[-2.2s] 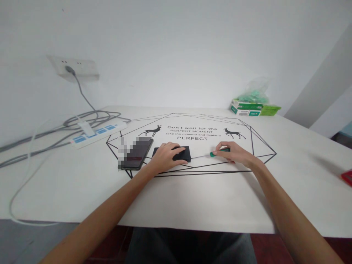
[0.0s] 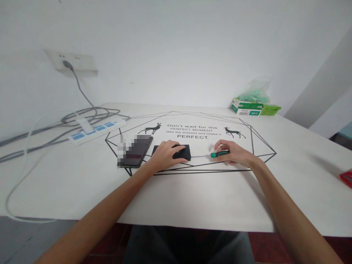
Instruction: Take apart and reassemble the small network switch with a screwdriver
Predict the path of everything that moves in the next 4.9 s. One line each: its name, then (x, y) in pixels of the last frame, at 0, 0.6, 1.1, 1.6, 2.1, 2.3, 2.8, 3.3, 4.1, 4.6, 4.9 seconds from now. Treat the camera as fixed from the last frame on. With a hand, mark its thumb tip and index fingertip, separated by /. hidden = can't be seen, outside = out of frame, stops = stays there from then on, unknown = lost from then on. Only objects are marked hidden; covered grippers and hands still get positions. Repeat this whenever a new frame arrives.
right hand: (214, 160)/(216, 152) (212, 147)/(225, 161) (211, 158)/(220, 158) (216, 144)/(225, 157) (211, 149)/(221, 157) (210, 150)/(219, 158) (208, 152)/(219, 160) (209, 152)/(221, 160) (210, 150)/(219, 159) (210, 155)/(215, 157) (208, 156)/(216, 158)

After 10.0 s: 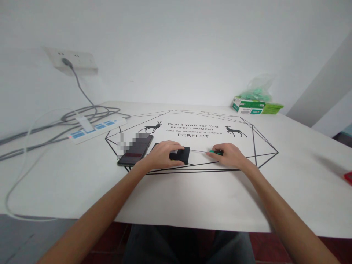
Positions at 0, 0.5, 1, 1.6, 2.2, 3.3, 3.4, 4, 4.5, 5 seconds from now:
green and black screwdriver: (212, 152) (212, 153) (211, 151) (213, 151) (213, 150) (222, 144) (222, 145) (227, 143) (223, 144) (212, 157)
left hand: (184, 164)/(184, 151) (185, 164)/(184, 152) (185, 163)/(185, 151) (188, 163)/(185, 150) (190, 150)/(189, 148) (203, 138)/(204, 136) (203, 138)/(204, 139) (201, 141)/(203, 143) (194, 148)/(193, 143) (188, 163)/(188, 149)
right hand: (207, 153)/(218, 159) (207, 156)/(216, 156) (208, 153)/(218, 158) (210, 155)/(218, 154) (209, 154)/(219, 152) (216, 147)/(226, 148) (216, 148)/(225, 149) (224, 147)/(232, 148) (218, 146)/(228, 153) (207, 159)/(224, 162)

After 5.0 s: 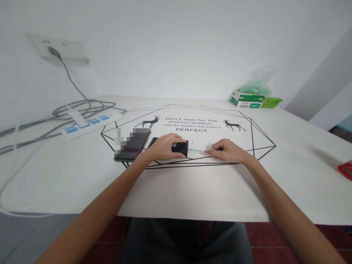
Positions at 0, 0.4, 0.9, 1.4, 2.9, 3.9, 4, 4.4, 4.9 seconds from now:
right hand: (205, 153)/(223, 156) (204, 156)/(221, 157) (204, 156)/(221, 156) (207, 153)/(219, 159) (205, 158)/(213, 155) (206, 153)/(218, 157) (206, 155)/(219, 158) (206, 160)/(215, 155) (208, 156)/(216, 158)

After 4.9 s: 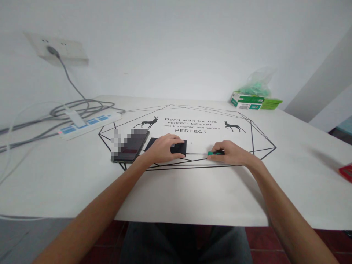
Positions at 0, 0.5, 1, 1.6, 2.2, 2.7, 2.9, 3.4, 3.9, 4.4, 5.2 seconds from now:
green and black screwdriver: (210, 153) (210, 154) (210, 153) (209, 152) (212, 151) (217, 146) (218, 143) (220, 143) stops
left hand: (184, 156)/(185, 144) (185, 156)/(185, 144) (185, 157)/(184, 144) (185, 157)/(184, 144) (188, 155)/(187, 145) (187, 146)/(189, 148) (190, 144)/(191, 147) (191, 141)/(191, 144) (191, 140)/(189, 143) (196, 137)/(196, 139) (186, 131)/(192, 128)
right hand: (207, 158)/(215, 160) (205, 157)/(215, 158) (206, 158)/(217, 160) (205, 152)/(213, 159) (206, 157)/(219, 155) (209, 150)/(223, 151) (211, 147)/(225, 148) (213, 146)/(226, 148) stops

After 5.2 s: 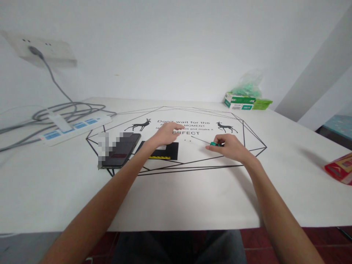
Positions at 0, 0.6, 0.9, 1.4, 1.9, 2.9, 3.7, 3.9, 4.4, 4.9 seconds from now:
small black network switch: (158, 151) (157, 151) (161, 155) (170, 155) (170, 156) (166, 155) stops
green and black screwdriver: (213, 144) (212, 145) (212, 147) (211, 146) (211, 146) (210, 148) (208, 152) stops
left hand: (178, 134)/(184, 130) (163, 157)/(169, 146) (173, 150)/(169, 132) (164, 140)/(162, 141) (157, 155)/(177, 149) (167, 165)/(172, 148) (185, 171)/(186, 151) (185, 170)/(186, 150) (185, 171)/(186, 150) (186, 168)/(185, 149)
right hand: (206, 148)/(219, 150) (205, 148)/(218, 150) (205, 149)/(217, 151) (205, 150)/(217, 151) (205, 150)/(217, 151) (205, 150)/(218, 154) (206, 156)/(217, 158) (205, 155)/(217, 158) (204, 155)/(216, 158) (202, 155)/(216, 159)

